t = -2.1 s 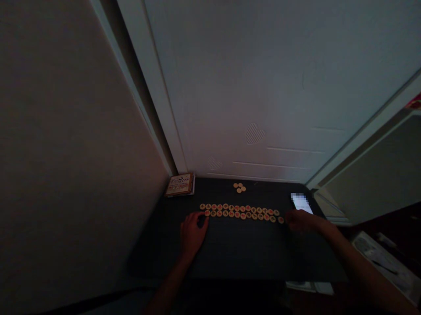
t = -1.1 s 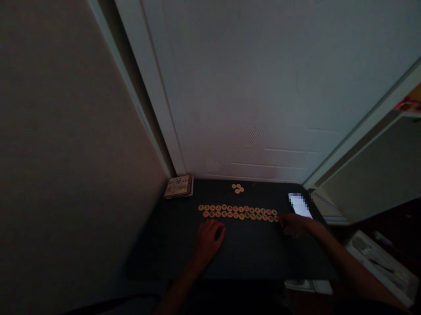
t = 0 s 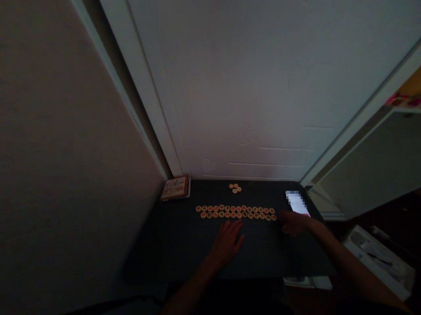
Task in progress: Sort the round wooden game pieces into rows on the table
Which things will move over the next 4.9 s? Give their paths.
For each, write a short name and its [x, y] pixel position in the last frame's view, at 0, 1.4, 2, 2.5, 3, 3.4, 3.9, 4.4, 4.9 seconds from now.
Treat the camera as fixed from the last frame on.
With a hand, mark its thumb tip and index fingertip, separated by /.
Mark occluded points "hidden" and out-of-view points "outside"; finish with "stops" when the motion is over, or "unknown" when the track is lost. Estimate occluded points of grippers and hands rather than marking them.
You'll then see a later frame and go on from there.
round wooden game piece: hidden hidden [242, 222] [238, 219] [240, 219] [241, 218] [233, 225] [194, 216] [194, 215]
left hand: [242, 238]/[244, 225] [241, 227]/[245, 227] [241, 225]/[240, 224] [238, 220]/[237, 221] [240, 219]/[240, 218] [241, 220]/[240, 218] [233, 225]/[233, 224] [194, 216]/[193, 216] [195, 215]/[194, 216]
right hand: [288, 233]/[282, 226] [249, 222]/[245, 225] [240, 227]/[242, 226] [239, 227]/[238, 223] [241, 225]/[239, 221] [243, 224]/[238, 219] [235, 230]/[231, 225] [239, 230]/[236, 232] [241, 231]/[239, 232]

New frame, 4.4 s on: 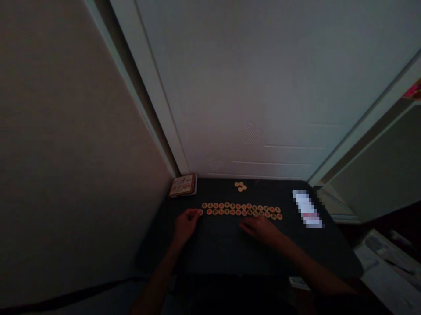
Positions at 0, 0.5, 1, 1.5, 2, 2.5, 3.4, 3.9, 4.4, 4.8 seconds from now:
round wooden game piece: [244, 187] [244, 187] [244, 187] [244, 187] hidden hidden [245, 188] [248, 195] [235, 209] [232, 214]
left hand: [200, 212]/[199, 212] [201, 211]/[200, 212] [199, 210]/[200, 210] [201, 216]/[201, 212] [201, 216]/[201, 211] [201, 216]/[200, 211] [201, 215]/[200, 212] [205, 215]/[204, 212] [224, 219]/[223, 212] [228, 220]/[229, 215]
right hand: [244, 227]/[241, 228] [245, 228]/[243, 229] [246, 227]/[243, 228] [248, 203]/[244, 191] [239, 198]/[236, 184] [237, 192]/[235, 182] [246, 191]/[243, 186] [249, 197]/[244, 194] [238, 214]/[233, 207] [235, 221]/[230, 214]

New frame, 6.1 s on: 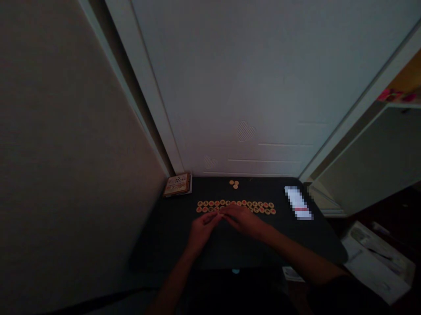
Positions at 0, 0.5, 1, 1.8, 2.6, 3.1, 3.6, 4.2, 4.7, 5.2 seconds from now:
round wooden game piece: [220, 213] [224, 215] [224, 214] [225, 217] [231, 225] [234, 232] [235, 234] [234, 235] [234, 232] [207, 208]
left hand: [221, 216]/[219, 213] [223, 217]/[224, 215] [221, 215]/[222, 214] [224, 217]/[224, 214] [231, 227]/[231, 227] [235, 233]/[234, 234] [236, 236]/[236, 237] [238, 239]/[238, 235] [237, 235]/[239, 232] [209, 212]/[209, 207]
right hand: [225, 219]/[218, 217] [226, 219]/[222, 219] [226, 219]/[218, 215] [228, 223]/[223, 216] [228, 235]/[234, 226] [232, 244]/[239, 239] [234, 241]/[240, 243] [233, 236]/[238, 243] [233, 229]/[237, 239] [237, 224]/[242, 235]

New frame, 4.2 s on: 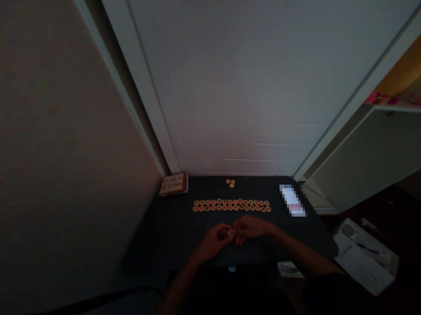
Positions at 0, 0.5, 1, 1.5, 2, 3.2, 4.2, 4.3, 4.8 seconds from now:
round wooden game piece: [231, 233] [231, 230] [204, 207] [184, 208] [189, 208] stops
round wooden game piece: [232, 186] [232, 186] [232, 186] [232, 186] [232, 186] [231, 185] [213, 190] [209, 190] [204, 198]
left hand: [235, 237]/[235, 233] [233, 233]/[235, 230] [206, 211]/[206, 206] [186, 209]/[185, 207] [189, 212]/[189, 209] [190, 212]/[187, 206] [186, 212]/[185, 207] [186, 212]/[185, 207] [190, 209]/[190, 205]
right hand: [230, 234]/[235, 241] [230, 227]/[234, 238] [233, 222]/[239, 233] [237, 221]/[240, 230] [238, 219]/[240, 229] [234, 195]/[231, 186] [211, 194]/[210, 190] [207, 194]/[207, 190] [208, 200]/[203, 198]

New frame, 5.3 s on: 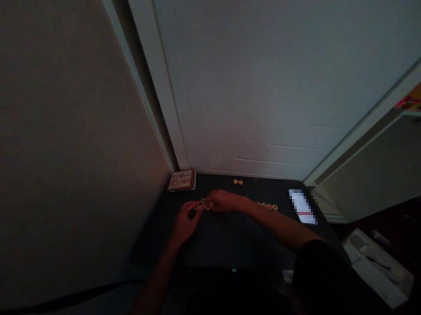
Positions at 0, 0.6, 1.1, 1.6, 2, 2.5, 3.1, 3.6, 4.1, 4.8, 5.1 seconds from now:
round wooden game piece: [207, 204] [207, 205] [207, 208] [208, 210] [211, 212] [216, 212] [219, 211] [219, 212] [224, 216] [231, 219] [235, 222]
left hand: [202, 208]/[202, 204] [206, 209]/[208, 212] [209, 210]/[211, 213] [210, 209]/[213, 220] [211, 206]/[216, 219] [213, 208]/[220, 221] [216, 208]/[221, 226] [218, 209]/[220, 227] [228, 217]/[226, 229] [229, 218]/[230, 226] [234, 221]/[233, 230]
right hand: [214, 209]/[207, 209] [207, 211]/[202, 210] [207, 219]/[203, 212] [208, 219]/[208, 212] [210, 218]/[209, 209] [215, 217]/[215, 212] [219, 216]/[219, 212] [220, 217]/[214, 211] [229, 221]/[221, 213] [230, 227]/[234, 223] [232, 229]/[235, 224]

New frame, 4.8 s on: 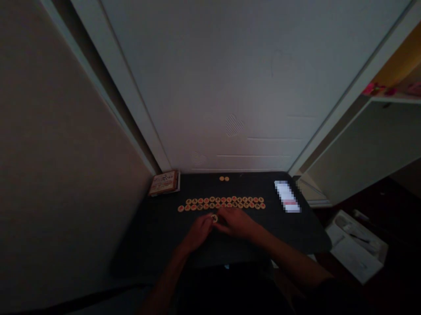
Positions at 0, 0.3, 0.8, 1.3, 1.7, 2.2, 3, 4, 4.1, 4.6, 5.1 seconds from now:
round wooden game piece: [214, 218] [218, 221] [218, 223] [218, 220] [218, 217] [219, 214] [185, 195] [183, 203] stops
left hand: [213, 217]/[215, 225] [218, 219]/[218, 229] [221, 222]/[223, 230] [220, 216]/[221, 227] [215, 221]/[219, 224] unknown
right hand: [215, 226]/[219, 221] [217, 228]/[220, 222] [217, 230]/[221, 225] [219, 226]/[224, 227] [217, 223]/[222, 224] [218, 221]/[222, 219] [223, 214]/[227, 218] [228, 195]/[232, 200] [229, 190]/[232, 195] [227, 182]/[224, 180] [230, 183]/[229, 183]

